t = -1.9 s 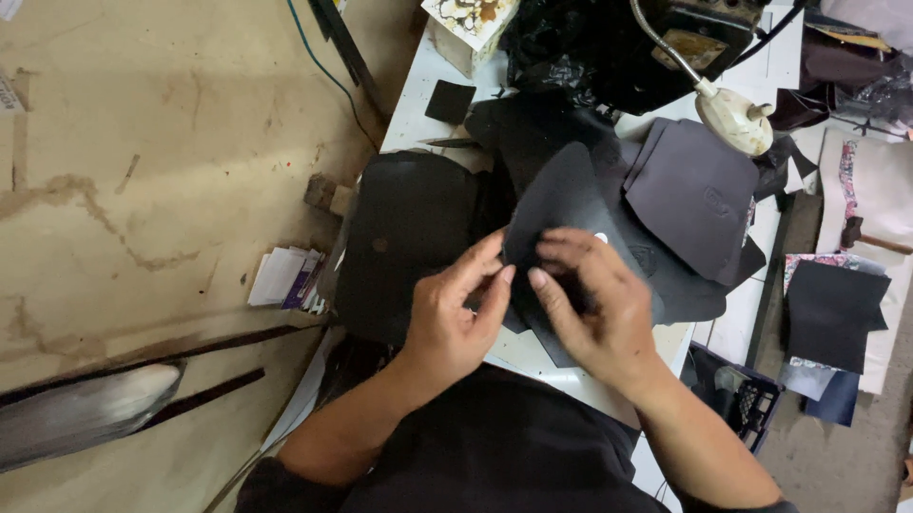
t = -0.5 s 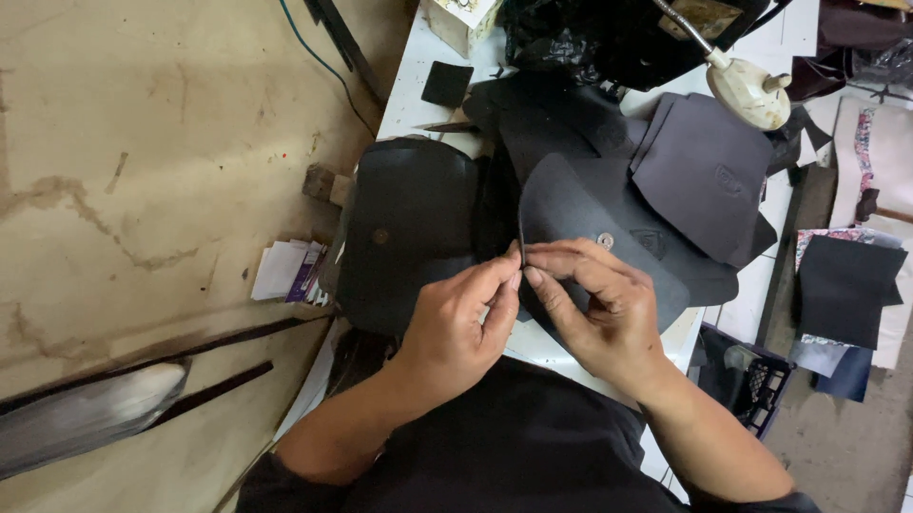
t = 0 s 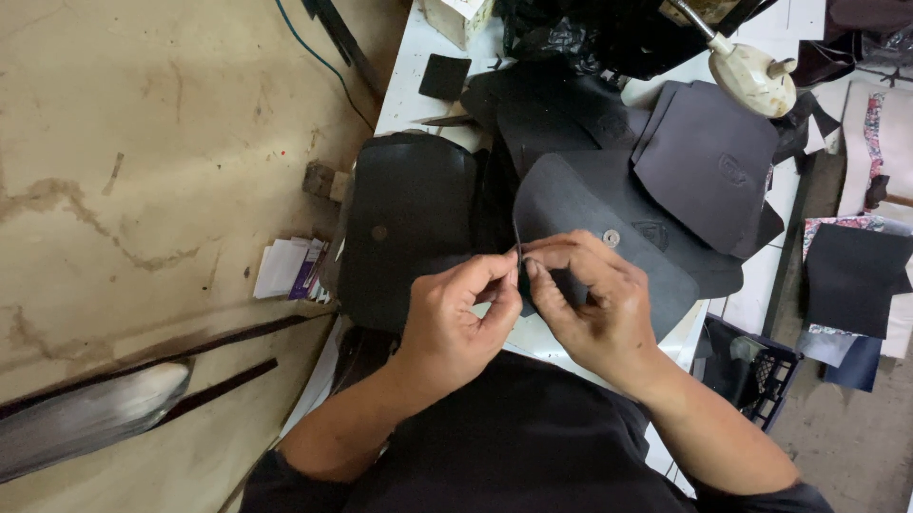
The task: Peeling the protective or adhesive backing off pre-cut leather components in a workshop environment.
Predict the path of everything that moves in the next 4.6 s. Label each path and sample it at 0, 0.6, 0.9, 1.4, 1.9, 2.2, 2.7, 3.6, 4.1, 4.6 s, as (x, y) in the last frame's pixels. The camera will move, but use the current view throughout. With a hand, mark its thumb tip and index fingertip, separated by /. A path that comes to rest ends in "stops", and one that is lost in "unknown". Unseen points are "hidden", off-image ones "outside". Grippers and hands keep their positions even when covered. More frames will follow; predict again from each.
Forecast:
black leather flap with metal snap: (605, 242) (606, 245) (607, 245) (607, 245) (610, 249) (609, 257) (589, 278) (580, 273) (623, 305) (550, 291)
left hand: (513, 278)/(520, 269) (505, 278)/(521, 271) (507, 278)/(516, 277) (510, 276)/(513, 272) (507, 276)/(514, 268) (506, 283)/(512, 280) (533, 286)/(522, 313) (526, 305)/(511, 323) (478, 277)/(475, 304) (508, 322)/(495, 318)
right hand: (532, 265)/(521, 263) (523, 272)/(520, 264) (525, 274)/(517, 269) (528, 266)/(525, 270) (533, 263)/(532, 267) (515, 273)/(531, 289) (539, 283)/(556, 309) (529, 297)/(563, 327) (650, 272)/(648, 321) (497, 327)/(550, 228)

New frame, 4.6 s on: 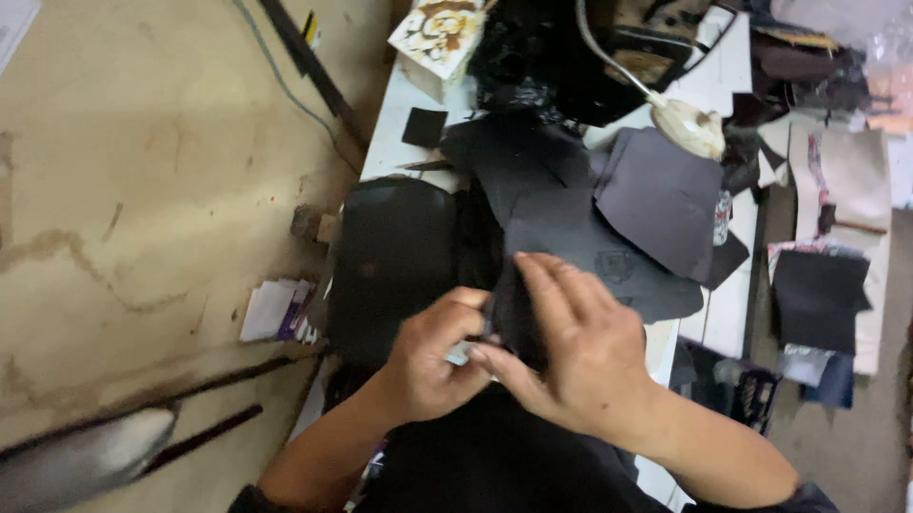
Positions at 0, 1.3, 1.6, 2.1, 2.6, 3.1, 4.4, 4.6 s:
black leather flap with metal snap: (525, 313) (556, 272) (547, 273) (547, 278) (549, 274) (552, 274) (542, 277) (553, 272)
dark backing piece with green strip: hidden (474, 297) (476, 305) (499, 317) (503, 320) (512, 337) (492, 348) hidden
left hand: (489, 344)/(477, 341) (479, 299)/(498, 261) (482, 294)/(479, 210) (489, 277)/(502, 223) (498, 282)/(497, 224) (496, 289)/(501, 232) (456, 301)/(472, 257) (457, 278)/(474, 240)
right hand: (479, 348)/(522, 256) (505, 313)/(498, 282) (502, 306)/(494, 297) (523, 286)/(523, 291) (515, 285)/(519, 294) (525, 309)/(526, 316) (542, 330)/(543, 339) (519, 326)/(524, 346)

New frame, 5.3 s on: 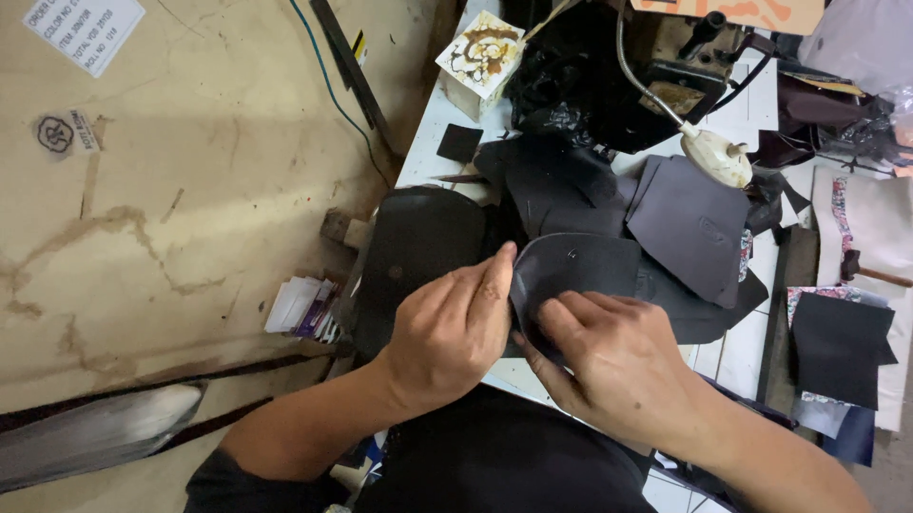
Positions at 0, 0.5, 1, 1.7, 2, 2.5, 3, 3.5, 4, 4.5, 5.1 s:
black leather flap with metal snap: (575, 276) (568, 272) (581, 295) (566, 311) (572, 324) (582, 324) (581, 340) (596, 362) (587, 370) (602, 380) (627, 305)
dark backing piece with green strip: hidden hidden (524, 324) (505, 327) (503, 332) (511, 331) (519, 353) (524, 366) (515, 369) (528, 380) (523, 318)
left hand: (501, 275)/(509, 246) (510, 273)/(509, 261) (501, 275)/(502, 278) (488, 272)/(518, 226) (487, 277)/(519, 247) (507, 273)/(530, 233) (530, 302)/(530, 303) (523, 316)/(534, 308) (542, 309)/(547, 307) (545, 317)/(551, 321) (495, 291)/(508, 278)
right hand: (522, 339)/(563, 344) (532, 310)/(566, 335) (579, 297)/(569, 315) (544, 309)/(543, 325) (551, 300)/(545, 320) (560, 300)/(562, 320) (533, 327)/(578, 321) (579, 306)/(617, 325) (553, 312)/(570, 342) (567, 324)/(597, 355) (652, 300)/(637, 317)

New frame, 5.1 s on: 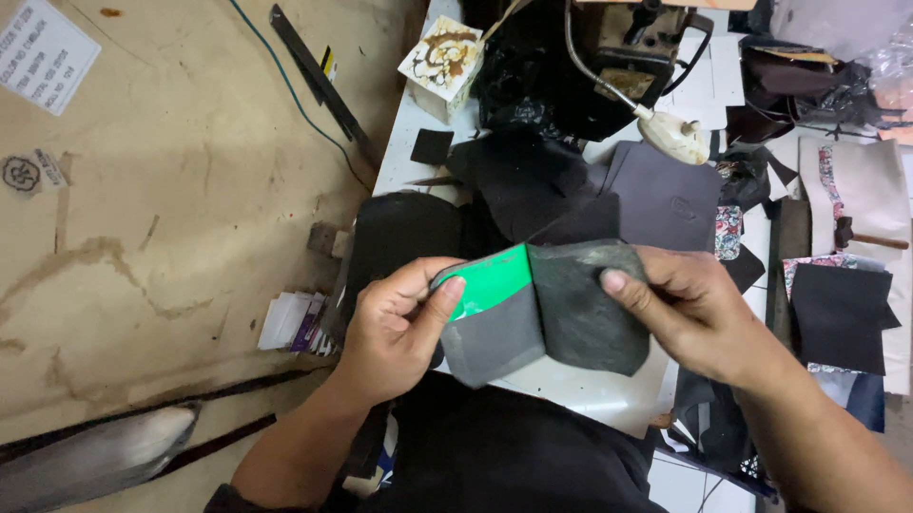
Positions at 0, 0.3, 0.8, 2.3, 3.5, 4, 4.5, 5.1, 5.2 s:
black leather flap with metal snap: (588, 292) (567, 260) (595, 271) (543, 255) (534, 282) (544, 247) (472, 332) (517, 310) (538, 294)
dark backing piece with green strip: (488, 313) (491, 320) (508, 322) (549, 354) (567, 356) (565, 341) (613, 338) (596, 319) (590, 347)
left hand: (457, 290)/(472, 277) (474, 313)/(487, 282) (479, 315)/(493, 318) (566, 337)/(537, 260) (552, 404)/(512, 274) (559, 301)/(535, 291) (439, 288)/(453, 283) (535, 285)/(528, 280) (545, 313)/(535, 318)
right hand: (609, 285)/(600, 303) (544, 324)/(535, 305) (657, 253)/(644, 266) (556, 322)/(579, 326) (565, 255)/(580, 276) (578, 272)/(593, 292) (665, 273)/(660, 308) (567, 306)/(637, 218) (547, 309)/(591, 252)

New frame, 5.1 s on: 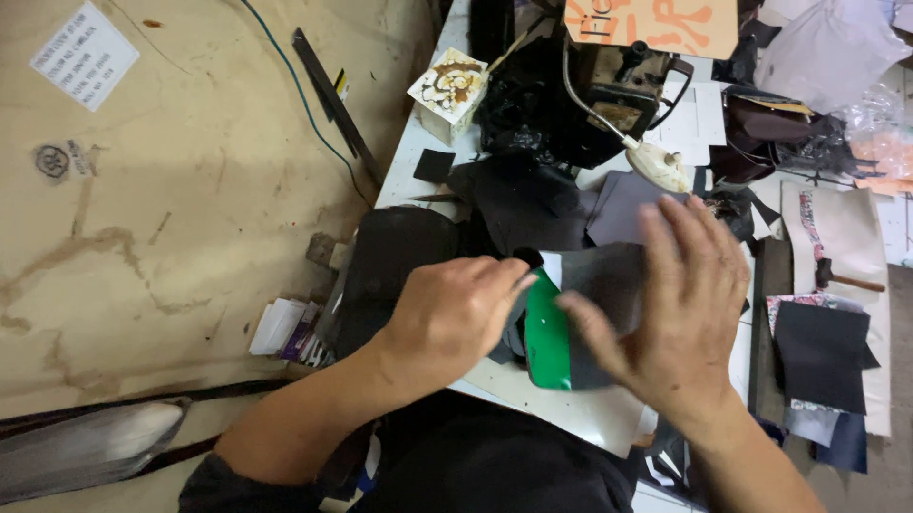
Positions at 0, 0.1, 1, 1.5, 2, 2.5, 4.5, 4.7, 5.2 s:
black leather flap with metal snap: (511, 306) (530, 292) (492, 397) (512, 390) (528, 394) (271, 265) (392, 282) stops
dark backing piece with green strip: (585, 316) (578, 344) (619, 395) (645, 407) (636, 389) (755, 355) (812, 336) (786, 329) (757, 310)
left hand: (529, 284)/(523, 280) (538, 311)/(528, 314) (508, 354)/(499, 347) (526, 335)/(528, 324) (591, 349)/(541, 339) (224, 206)/(243, 234) (475, 373)/(478, 345) (489, 388)/(491, 373) (496, 384)/(496, 374)
right hand: (558, 304)/(625, 224) (539, 306)/(582, 255) (623, 361)/(636, 357) (648, 364)/(644, 363) (633, 352)/(636, 349) (721, 359)/(720, 347) outside (892, 328)/(877, 343) (813, 304)/(804, 311)

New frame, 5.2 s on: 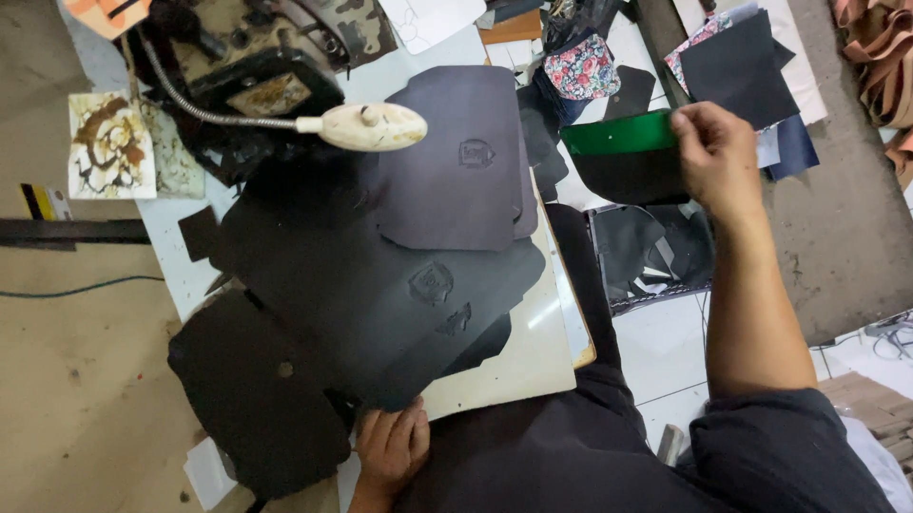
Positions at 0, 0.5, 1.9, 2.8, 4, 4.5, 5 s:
second black leather flap with metal snap: hidden hidden (539, 234) hidden (295, 397) (254, 381) (293, 347)
left hand: (423, 415)/(419, 403) (422, 412)/(417, 403) (373, 470)/(190, 438) (276, 362)/(149, 346) (302, 429)/(292, 392) (329, 464)/(287, 424) (343, 461)/(338, 439)
right hand: (677, 117)/(672, 130) (568, 161)/(562, 152) (688, 170)/(689, 140) unknown

